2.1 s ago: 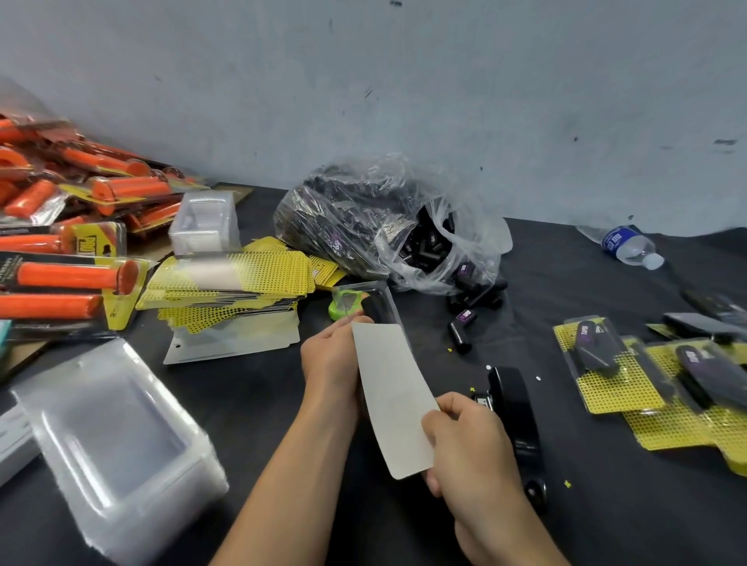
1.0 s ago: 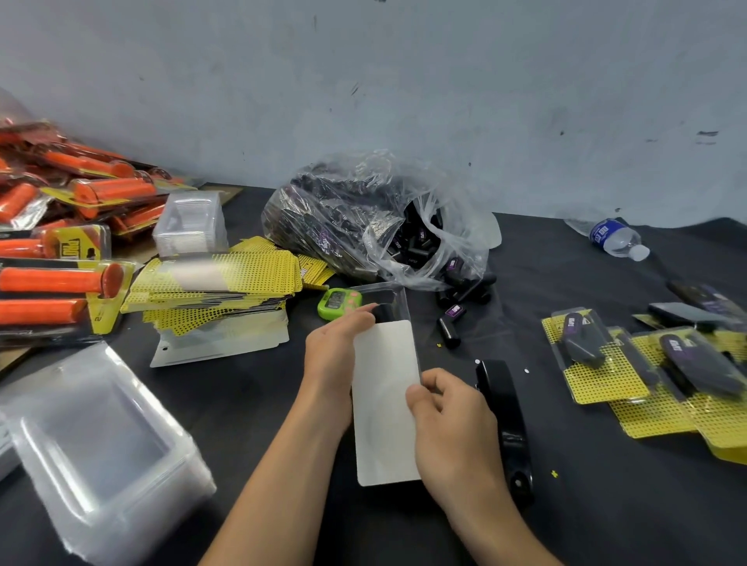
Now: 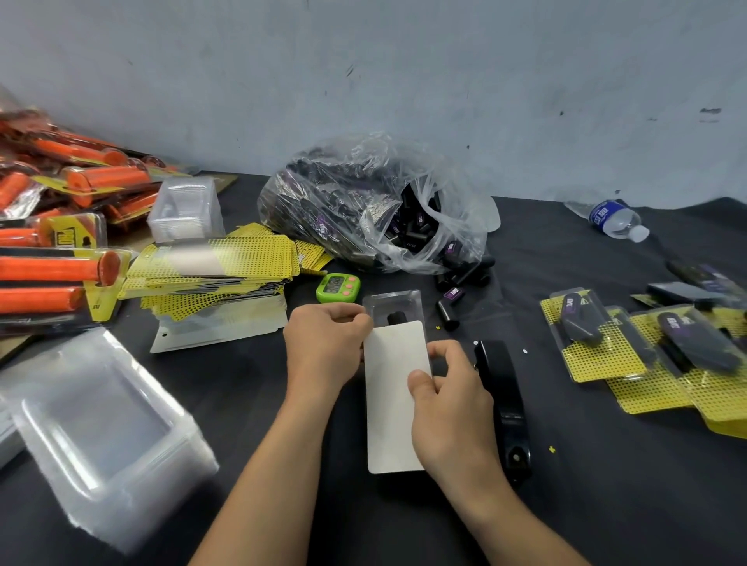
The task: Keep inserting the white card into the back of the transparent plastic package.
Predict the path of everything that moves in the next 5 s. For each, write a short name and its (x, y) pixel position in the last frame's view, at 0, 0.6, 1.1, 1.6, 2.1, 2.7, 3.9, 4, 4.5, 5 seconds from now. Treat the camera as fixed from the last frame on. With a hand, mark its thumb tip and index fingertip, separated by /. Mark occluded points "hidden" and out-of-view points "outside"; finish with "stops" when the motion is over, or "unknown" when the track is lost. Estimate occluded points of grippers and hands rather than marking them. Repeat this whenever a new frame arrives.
yellow backing card with white back: (396, 397) (397, 395) (396, 396) (390, 391) (395, 385) (396, 373) (382, 361) (388, 349) (367, 358) (373, 348)
clear blister shell with black tool: (393, 310) (394, 311) (400, 315) (396, 308) (395, 307) (396, 303) (377, 346) (384, 340) (369, 327) (373, 328)
left hand: (362, 316)/(369, 312) (357, 315)/(365, 314) (377, 353)/(379, 307) (367, 369)/(366, 306) (373, 371)/(376, 327) (369, 356)/(386, 328) (352, 293)/(352, 291) (363, 299)/(347, 285) (329, 285)/(382, 279) (354, 285)/(391, 265)
right hand: (419, 368)/(418, 362) (422, 365)/(420, 368) (422, 366)/(429, 379) (391, 378)/(414, 359) (404, 381)/(409, 347) (403, 365)/(414, 354) (399, 382)/(407, 368) (407, 371)/(419, 369) (359, 410)/(358, 383) (390, 376)/(386, 376)

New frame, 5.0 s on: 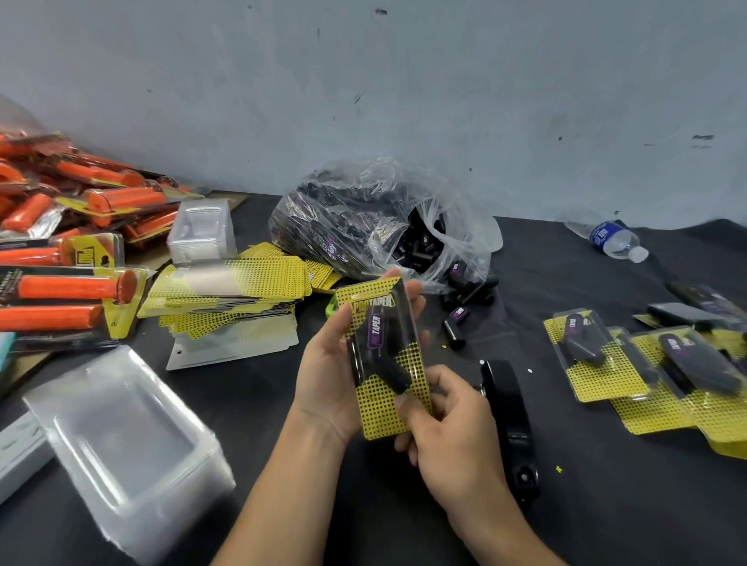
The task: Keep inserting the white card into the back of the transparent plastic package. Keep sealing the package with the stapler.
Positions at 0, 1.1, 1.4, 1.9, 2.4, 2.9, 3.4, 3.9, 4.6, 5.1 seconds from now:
yellow backing card with white back: (383, 368) (404, 364) (401, 362) (386, 353) (375, 323) (383, 318) (399, 320) (405, 325) (405, 343) (466, 311)
clear blister shell with black tool: (383, 348) (402, 351) (397, 345) (384, 340) (366, 313) (375, 306) (392, 312) (399, 316) (399, 328) (465, 297)
black stapler: (511, 426) (511, 426) (511, 426) (499, 427) (445, 411) (425, 405) (427, 401) (440, 411) (491, 419) (491, 419)
left hand: (365, 307)/(400, 287) (394, 317)/(421, 318) (390, 326)/(400, 320) (388, 332)/(388, 314) (350, 302)/(353, 285) (356, 300)/(366, 275) (378, 308)/(387, 281) (389, 308)/(395, 286) (389, 313)/(389, 300) (449, 364)/(456, 347)
right hand: (399, 395)/(396, 395) (409, 399)/(401, 395) (405, 397)/(421, 355) (470, 369)/(492, 411) (428, 473)/(421, 359) (402, 453)/(414, 360) (405, 437)/(410, 376) (410, 427)/(415, 381) (468, 353)/(471, 331) (471, 361)/(462, 348)

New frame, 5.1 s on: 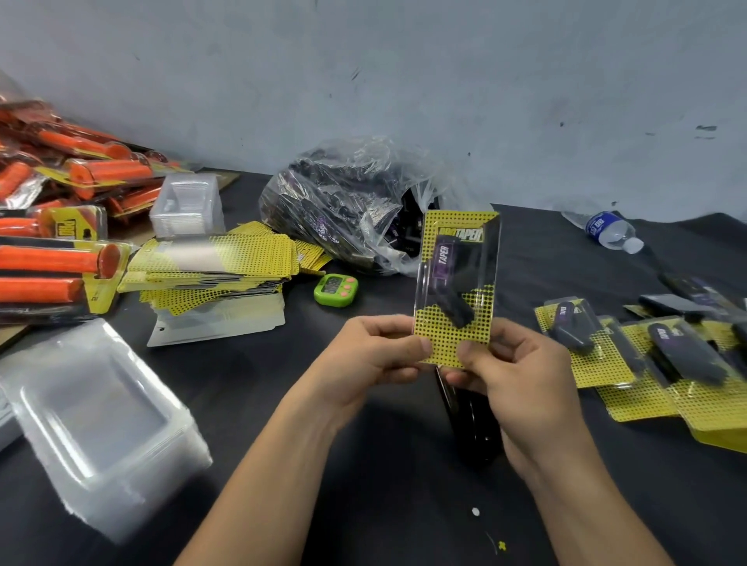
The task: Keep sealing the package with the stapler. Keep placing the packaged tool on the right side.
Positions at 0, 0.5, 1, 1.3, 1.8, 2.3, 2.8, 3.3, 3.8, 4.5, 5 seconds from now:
yellow backing card with white back: (455, 294) (448, 288) (421, 293) (414, 301) (604, 312) (634, 339) stops
clear blister shell with black tool: (455, 280) (446, 277) (419, 284) (411, 291) (602, 295) (627, 323) stops
yellow backing card with white back: hidden hidden hidden hidden hidden hidden hidden (270, 273) (263, 269) (317, 382) (312, 378)
clear plastic blister shell: hidden hidden hidden hidden hidden hidden hidden hidden hidden (134, 401) (89, 404)
stack of clear blister shells: (103, 429) (103, 429) (103, 429) (103, 429) (103, 429) (103, 429) (103, 429) (103, 429) (103, 429) (62, 428) (42, 448)
left hand: (436, 347)/(443, 330) (432, 343)/(439, 340) (450, 348)/(454, 344) (449, 354)/(455, 351) (616, 347)/(610, 317) (568, 346)/(591, 342) (331, 270)/(331, 268) (199, 256)/(217, 250) (199, 232)/(212, 230) (104, 330)/(99, 312) (87, 319)/(63, 306)
right hand: (458, 345)/(449, 331) (466, 346)/(472, 342) (468, 348)/(469, 333) (465, 344)/(468, 338) (663, 357)/(656, 363) (599, 393)/(583, 382) (380, 279)/(364, 276) (252, 272)/(235, 239) (246, 242)/(233, 241) (292, 411)/(291, 385) (126, 407)/(146, 361)

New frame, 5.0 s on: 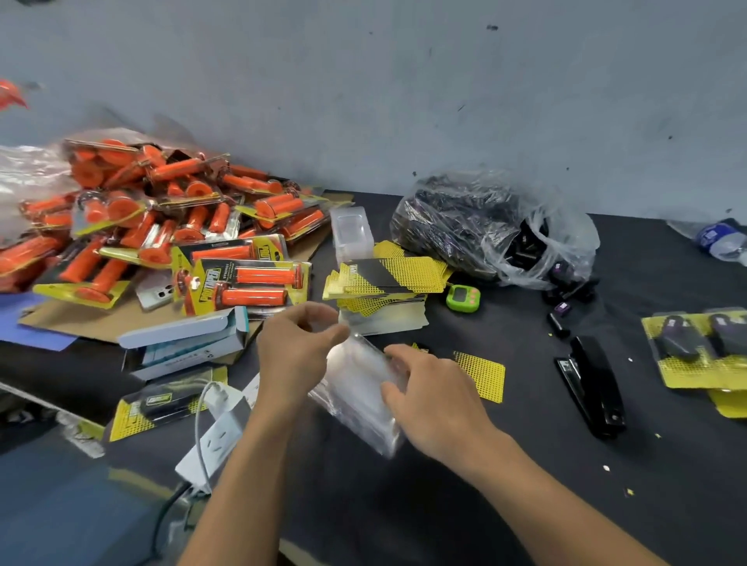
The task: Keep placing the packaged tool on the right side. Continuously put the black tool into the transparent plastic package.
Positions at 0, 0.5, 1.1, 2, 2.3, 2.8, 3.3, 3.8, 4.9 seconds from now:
yellow backing card with white back: (467, 373) (467, 373) (467, 373) (560, 318) (584, 318) (588, 326) (578, 320) (569, 379) (569, 379)
clear plastic blister shell: (360, 376) (396, 331) (495, 372) (503, 304) (523, 348) (518, 350) (507, 323) (496, 309) (536, 352)
black angled tool with purple label: (558, 319) (558, 319) (558, 319) (558, 319) hidden hidden hidden (557, 321) (541, 346)
left hand: (349, 326)/(339, 318) (388, 315)/(388, 288) (479, 371)/(463, 343) (494, 299)/(494, 296) (532, 332)/(527, 326) (523, 324)/(517, 302) (516, 297)/(517, 293) (475, 275)/(519, 296) (542, 304)/(574, 336)
right hand: (385, 379)/(383, 352) (438, 330)/(427, 333) (553, 355)/(526, 372) (598, 337)/(587, 356) (607, 329)/(598, 356) (570, 358)/(570, 342) (580, 339)/(564, 351) (570, 337)/(560, 305) (559, 333)/(567, 329)

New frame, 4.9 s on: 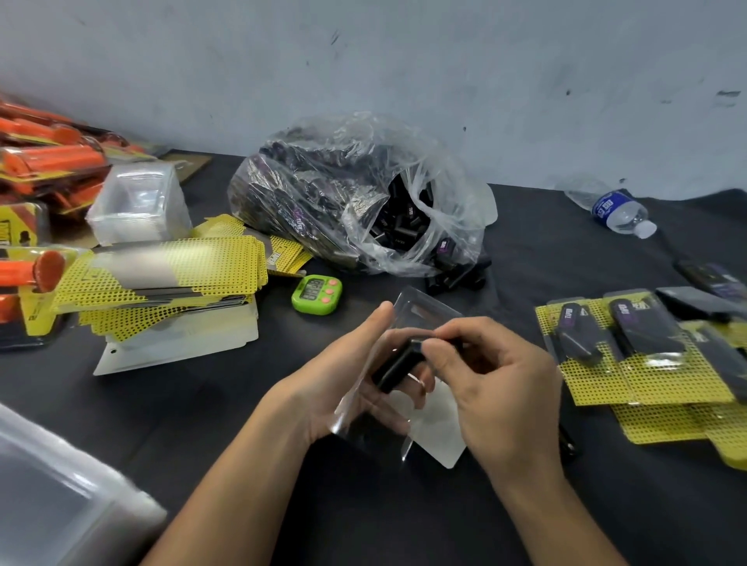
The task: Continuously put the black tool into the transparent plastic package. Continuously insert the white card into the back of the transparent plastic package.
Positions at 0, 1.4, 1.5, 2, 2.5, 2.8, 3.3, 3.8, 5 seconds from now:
yellow backing card with white back: (434, 422) (434, 422) (434, 422) (434, 422) (434, 422) (395, 393) (414, 366) (466, 336) (415, 380)
clear plastic blister shell: (391, 376) (414, 356) (418, 353) (409, 331) (396, 327) (364, 309) (350, 309) (364, 310) (393, 291)
black angled tool with purple label: (403, 362) (467, 320) (465, 339) (408, 337) (395, 324) (363, 301) (344, 292) (361, 300) (393, 292)
left hand: (398, 299)/(448, 344) (399, 302)/(438, 319) (403, 304)/(438, 322) (392, 307)/(433, 323) (372, 285)/(416, 292) (332, 266)/(383, 270) (313, 264)/(357, 260) (325, 268)/(371, 270) (367, 286)/(393, 295)
right hand: (422, 343)/(429, 339) (475, 324)/(482, 311) (461, 330)/(484, 333) (421, 357)/(405, 342) (484, 341)/(464, 336) (384, 422)/(420, 390) (406, 398)/(442, 371) (490, 334)/(434, 320) (384, 402)/(426, 319)

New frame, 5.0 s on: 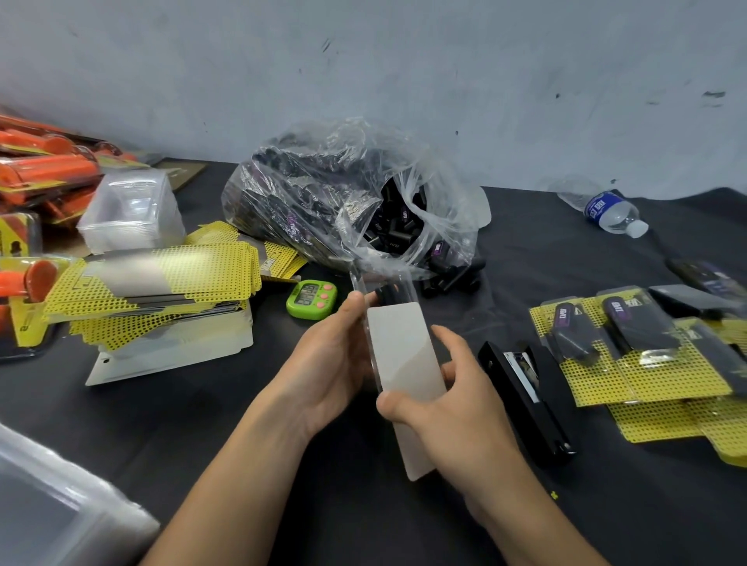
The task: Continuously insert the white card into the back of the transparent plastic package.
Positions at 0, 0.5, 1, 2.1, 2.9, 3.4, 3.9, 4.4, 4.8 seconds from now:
yellow backing card with white back: (410, 383) (412, 393) (407, 397) (418, 399) (417, 383) (430, 372) (429, 365) (393, 384) (382, 378)
clear plastic blister shell: (388, 294) (384, 301) (374, 311) (404, 311) (404, 300) (418, 291) (421, 288) (387, 371) (376, 366)
black angled tool with purple label: (388, 295) (392, 307) (375, 321) (397, 320) (400, 306) hidden hidden hidden hidden
left hand: (361, 290)/(388, 298) (360, 310)/(378, 316) (344, 322)/(344, 319) (384, 371)/(376, 298) (389, 355)/(388, 297) (409, 382)/(416, 321) (409, 379)/(414, 333) (369, 322)/(371, 306) (353, 309)/(356, 299)
right hand: (380, 406)/(421, 321) (408, 387)/(417, 359) (405, 386)/(407, 361) (416, 380)/(426, 356) (416, 367)/(440, 374) (428, 356)/(454, 368) (428, 345)/(457, 375) (399, 366)/(420, 390) (403, 393)/(413, 388)

